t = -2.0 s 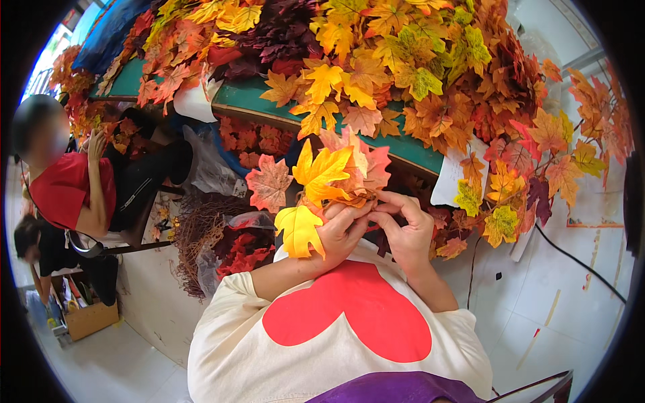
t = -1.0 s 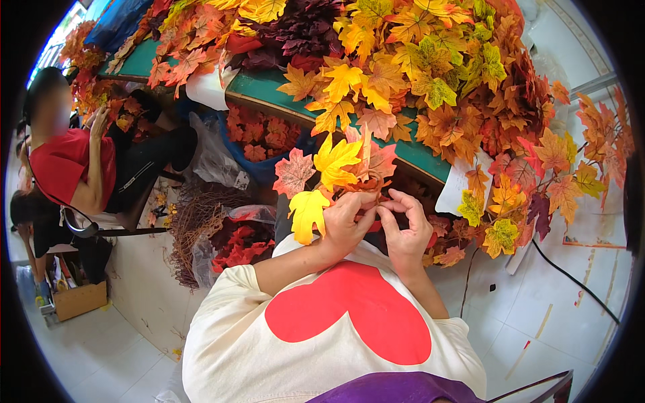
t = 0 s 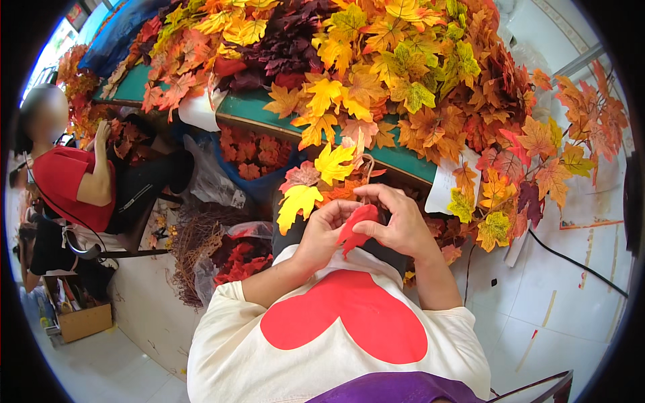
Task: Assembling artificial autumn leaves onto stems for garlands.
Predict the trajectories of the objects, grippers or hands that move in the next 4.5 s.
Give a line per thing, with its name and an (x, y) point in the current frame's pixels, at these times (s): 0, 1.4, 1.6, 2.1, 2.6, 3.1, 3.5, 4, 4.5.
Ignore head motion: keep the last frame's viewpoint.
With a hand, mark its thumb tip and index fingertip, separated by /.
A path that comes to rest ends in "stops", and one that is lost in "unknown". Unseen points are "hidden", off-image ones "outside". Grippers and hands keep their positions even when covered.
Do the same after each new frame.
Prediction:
artificial maple branch with multicolored leaves: (331, 183) (334, 151) (337, 150) (337, 159) (334, 164) (335, 166) (334, 167) (335, 171) (344, 170)
red maple leaf: (358, 226) (367, 164) (368, 163) (378, 161) (375, 169) (383, 170) (386, 173) (387, 179) (377, 200)
yellow-green maple leaf: hidden (421, 51) (446, 47) (350, 224) (356, 216) (355, 224) (355, 226) (356, 227) (356, 231)
left hand: (360, 221)/(360, 205) (333, 168)/(340, 163) (331, 167)/(338, 164) (348, 173)/(352, 170) (343, 180)/(347, 176) (347, 184)/(349, 180) (347, 185)/(349, 180) (351, 188)/(352, 182) (351, 188)/(354, 187)
right hand: (361, 221)/(365, 190) (420, 67)/(424, 75) (446, 64)/(443, 70) (363, 205)/(362, 196) (367, 194)/(364, 182) (365, 200)/(366, 180) (366, 203)/(364, 181) (365, 204)/(367, 190) (366, 200)/(368, 182)

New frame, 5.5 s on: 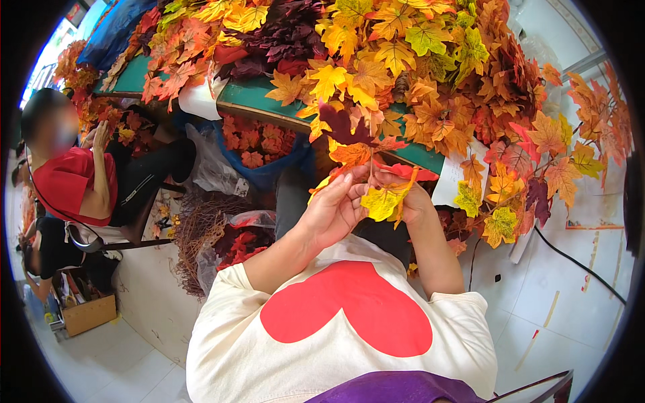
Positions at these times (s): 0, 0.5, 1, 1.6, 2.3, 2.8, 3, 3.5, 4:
artificial maple branch with multicolored leaves: (359, 159) (369, 160) (371, 163) (371, 163) (366, 188) (360, 141) (363, 138) (365, 138) (352, 148)
red maple leaf: (406, 172) (413, 174) (412, 178) (414, 178) (411, 188) (396, 140) (396, 143) (398, 144) hidden
yellow-green maple leaf: (384, 201) (401, 202) (402, 208) (407, 207) (385, 196) (375, 117) (378, 118) (383, 121) (375, 121)
coral dark-veined maple leaf: (516, 159) (516, 159) (516, 159) (516, 159) (516, 159) (516, 159) (506, 163) (469, 178) (408, 201)
left hand: (352, 176)/(364, 167) (362, 202)/(370, 190) (356, 201)/(364, 194) (362, 213)/(368, 206) (354, 244)/(358, 245) (368, 157)/(376, 153) (371, 160)/(379, 155) (379, 161)/(385, 158) (387, 164)/(394, 163)
right hand: (383, 174)/(372, 168) (415, 161)/(374, 163) (399, 173)/(380, 160) (417, 168)/(381, 164) (371, 195)/(356, 188) (496, 154)/(494, 148) (525, 158)/(525, 154) (524, 149)/(533, 147) (412, 187)/(417, 185)

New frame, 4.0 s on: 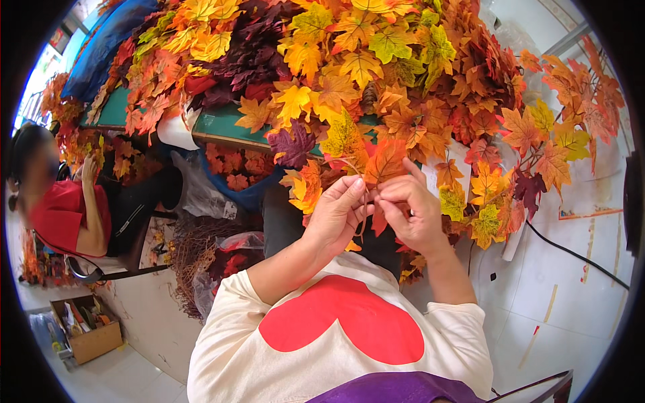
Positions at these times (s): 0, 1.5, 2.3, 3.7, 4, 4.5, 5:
artificial maple branch with multicolored leaves: (321, 169) (299, 187) (301, 198) (276, 180) (271, 178) (271, 175) (295, 171)
red maple leaf: hidden (324, 159) (317, 172) hidden hidden hidden hidden
yellow-green maple leaf: (342, 139) (328, 153) (325, 174) (279, 148) (278, 149) (286, 145) (293, 142)
orange maple leaf: (386, 161) hidden (343, 196) (335, 169) (331, 168) (342, 156) (353, 145)
coral dark-veined maple leaf: (380, 219) (368, 238) (365, 242) (296, 167) (291, 169) (286, 155) (321, 173)
dark purple maple leaf: hidden hidden hidden hidden (252, 21) (321, 153) hidden
bright pink-red maple leaf: hidden hidden hidden hidden hidden (256, 121) (313, 228)
left hand: (358, 181)/(365, 179) (357, 198)/(355, 197) (354, 222)/(358, 202) (310, 195)/(314, 185) (305, 194)/(309, 184) (307, 164)/(308, 154) (338, 185)/(337, 178)
right hand: (384, 203)/(389, 201) (365, 210)/(373, 208) (360, 215)/(364, 212) (256, 46)/(264, 34) (258, 12)/(256, 13) (359, 159)/(349, 156) (355, 168)/(347, 172)

